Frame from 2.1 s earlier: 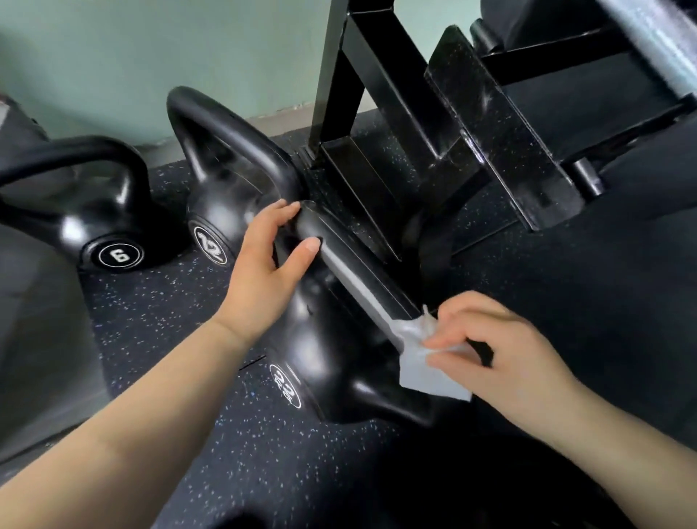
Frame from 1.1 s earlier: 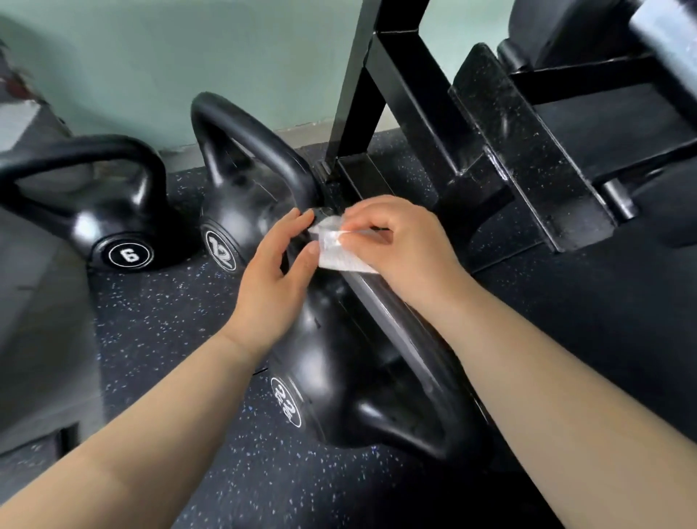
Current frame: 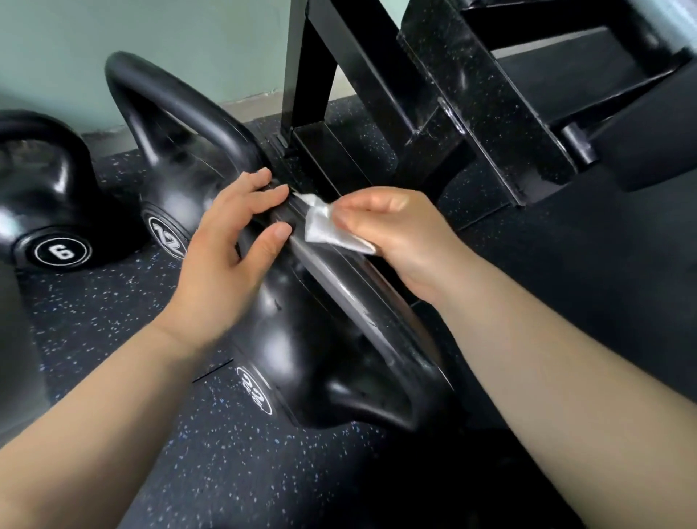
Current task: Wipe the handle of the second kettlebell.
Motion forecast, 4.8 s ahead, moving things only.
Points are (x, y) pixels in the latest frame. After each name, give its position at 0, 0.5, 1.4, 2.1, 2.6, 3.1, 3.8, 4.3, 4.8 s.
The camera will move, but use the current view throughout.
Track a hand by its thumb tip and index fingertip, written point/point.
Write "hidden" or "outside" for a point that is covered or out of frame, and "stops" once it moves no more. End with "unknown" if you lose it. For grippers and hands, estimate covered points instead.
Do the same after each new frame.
white wet wipe: (329, 226) (370, 272) (239, 181) (347, 267) (315, 234) (407, 356) (227, 237) (292, 194) (241, 179)
left hand: (287, 226)/(285, 184) (288, 224)/(280, 176) (210, 177)/(202, 193) (340, 283)/(330, 245) (301, 240)/(301, 227) (376, 337)/(390, 324) (215, 245)/(221, 225) (267, 191)/(292, 166) (246, 179)/(253, 187)
right hand: (325, 216)/(319, 214) (367, 260)/(358, 259) (325, 183)/(305, 178) (347, 240)/(328, 218) (352, 235)/(326, 218) (353, 239)/(326, 220) (348, 242)/(324, 219) (350, 241)/(320, 215) (349, 243)/(318, 216)

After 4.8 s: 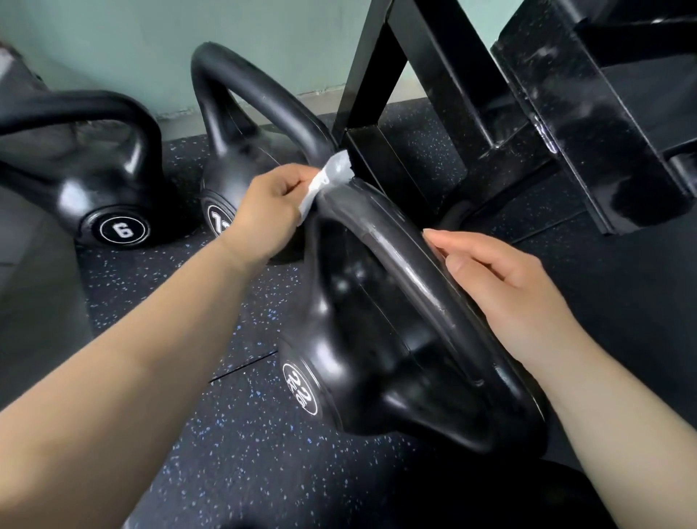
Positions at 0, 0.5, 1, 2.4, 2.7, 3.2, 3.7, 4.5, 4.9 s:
white wet wipe: (326, 180) (308, 229) (310, 204) (552, 321) (553, 405) (553, 427) (594, 435) (538, 489) (519, 366)
left hand: (328, 179)/(338, 189) (304, 223)/(306, 227) (310, 200)/(317, 205) (488, 263)/(490, 247) (485, 277)/(466, 276) (485, 280)/(468, 275) (638, 477)/(627, 355) (538, 489)/(557, 493) (537, 406)/(554, 398)
right hand: (442, 256)/(420, 227) (441, 255)/(421, 228) (442, 256)/(421, 230) (561, 310)/(552, 308) (553, 400)/(552, 414) (542, 421)/(569, 434) (558, 408)/(601, 413) (505, 339)/(493, 329) (564, 309)/(479, 335)

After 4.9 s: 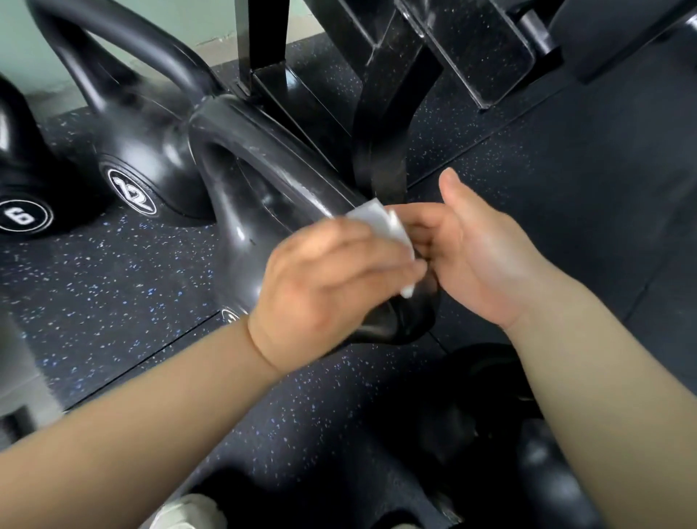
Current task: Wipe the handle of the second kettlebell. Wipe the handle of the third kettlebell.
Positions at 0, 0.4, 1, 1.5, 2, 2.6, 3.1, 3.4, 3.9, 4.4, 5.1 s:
white wet wipe: (386, 231) (428, 308) (250, 254) (231, 110) (182, 119) (201, 92) hidden hidden hidden hidden outside
left hand: (405, 263)/(418, 252) (414, 342)/(427, 339) (243, 263)/(260, 251) (236, 118)/(249, 101) (181, 110)/(195, 111) (198, 86)/(214, 71) unknown
right hand: (431, 178)/(360, 220) (433, 181)/(367, 221) (326, 169)/(318, 161) (313, 174)/(298, 146) (319, 170)/(304, 144) (317, 162)/(300, 152) outside unknown

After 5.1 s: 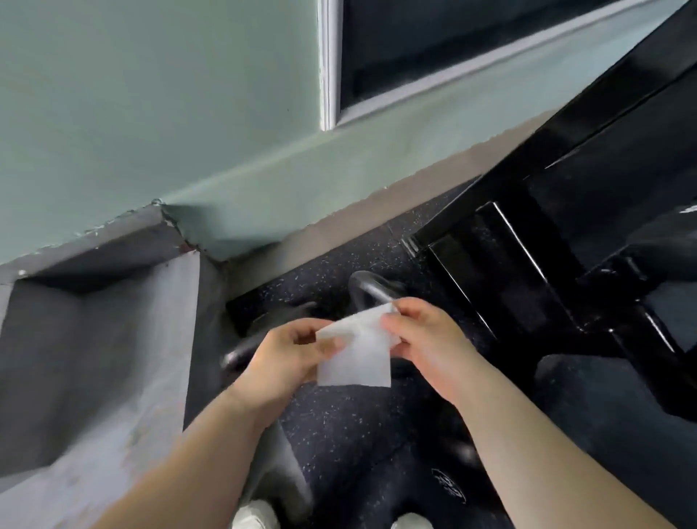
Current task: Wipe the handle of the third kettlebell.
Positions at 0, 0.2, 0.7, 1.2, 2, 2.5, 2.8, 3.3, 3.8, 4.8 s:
white wet wipe: (358, 349) (353, 317) (414, 265) (376, 294) (395, 307) (367, 290) (413, 315) (403, 297) (452, 327) (390, 287)
left hand: (354, 340)/(351, 334) (347, 313)/(349, 318) (337, 272)/(346, 261) (356, 296)/(359, 268) (348, 305)/(358, 276) (350, 309)/(361, 282) (348, 308)/(360, 286) (361, 310)/(378, 284) (356, 313)/(371, 281) (354, 309)/(369, 274)
right hand: (376, 314)/(373, 312) (386, 300)/(385, 282) (428, 262)/(419, 266) (378, 293)/(374, 280) (394, 307)/(392, 305) (369, 281)/(366, 279) (420, 323)/(414, 326) (401, 291)/(398, 288) (447, 325)/(442, 328) (387, 288)/(384, 283)

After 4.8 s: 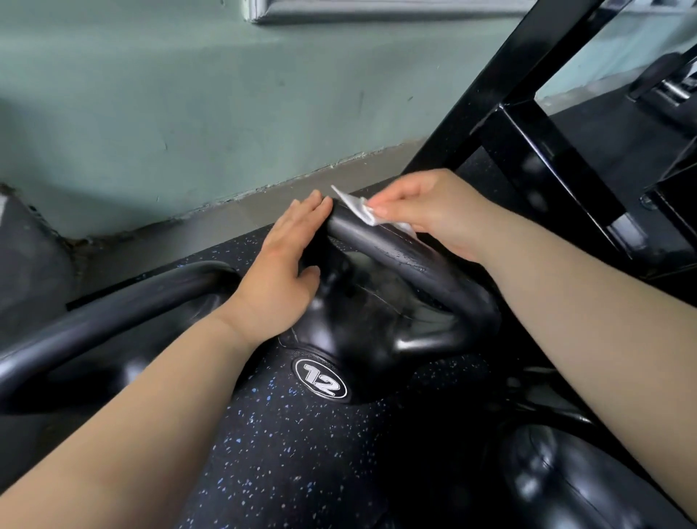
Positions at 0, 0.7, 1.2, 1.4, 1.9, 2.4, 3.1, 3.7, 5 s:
white wet wipe: (368, 212) (372, 255) (266, 218) (332, 241) (424, 269) (322, 233) (452, 315) (334, 204) (321, 254)
left hand: (302, 265)/(329, 189) (343, 211)/(336, 213) (253, 179)/(250, 196) (341, 239)/(343, 239) (434, 287)/(443, 283) (322, 219)/(324, 223) (445, 307)/(454, 311) (325, 217)/(351, 196) (325, 272)/(330, 276)
right hand: (364, 211)/(357, 206) (367, 227)/(350, 219) (427, 260)/(408, 236) (430, 262)/(415, 238) (430, 259)/(416, 238) (431, 261)/(419, 239) (431, 260)/(419, 240) (426, 258)/(415, 242) (424, 259)/(411, 244)

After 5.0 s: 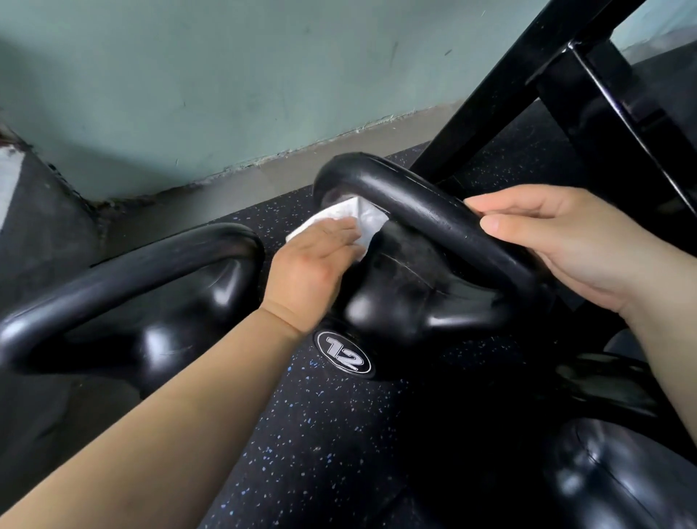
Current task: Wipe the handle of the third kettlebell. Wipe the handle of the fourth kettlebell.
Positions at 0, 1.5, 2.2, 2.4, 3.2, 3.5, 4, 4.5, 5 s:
white wet wipe: (348, 220) (309, 169) (590, 250) (566, 277) (615, 251) (507, 284) (519, 295) (453, 321) (337, 332)
left hand: (353, 239)/(357, 244) (308, 164)/(315, 182) (467, 225)/(458, 183) (467, 220)/(454, 186) (541, 269)/(530, 200) (487, 251)/(484, 264) (524, 298)/(535, 326) (432, 347)/(437, 353) (344, 329)/(336, 328)
right hand: (470, 227)/(457, 208) (469, 219)/(455, 198) (586, 251)/(596, 250) (572, 280)/(570, 289) (630, 274)/(613, 253) (565, 228)/(555, 226) (541, 250)/(523, 259) (543, 252)/(525, 259) (320, 346)/(315, 243)

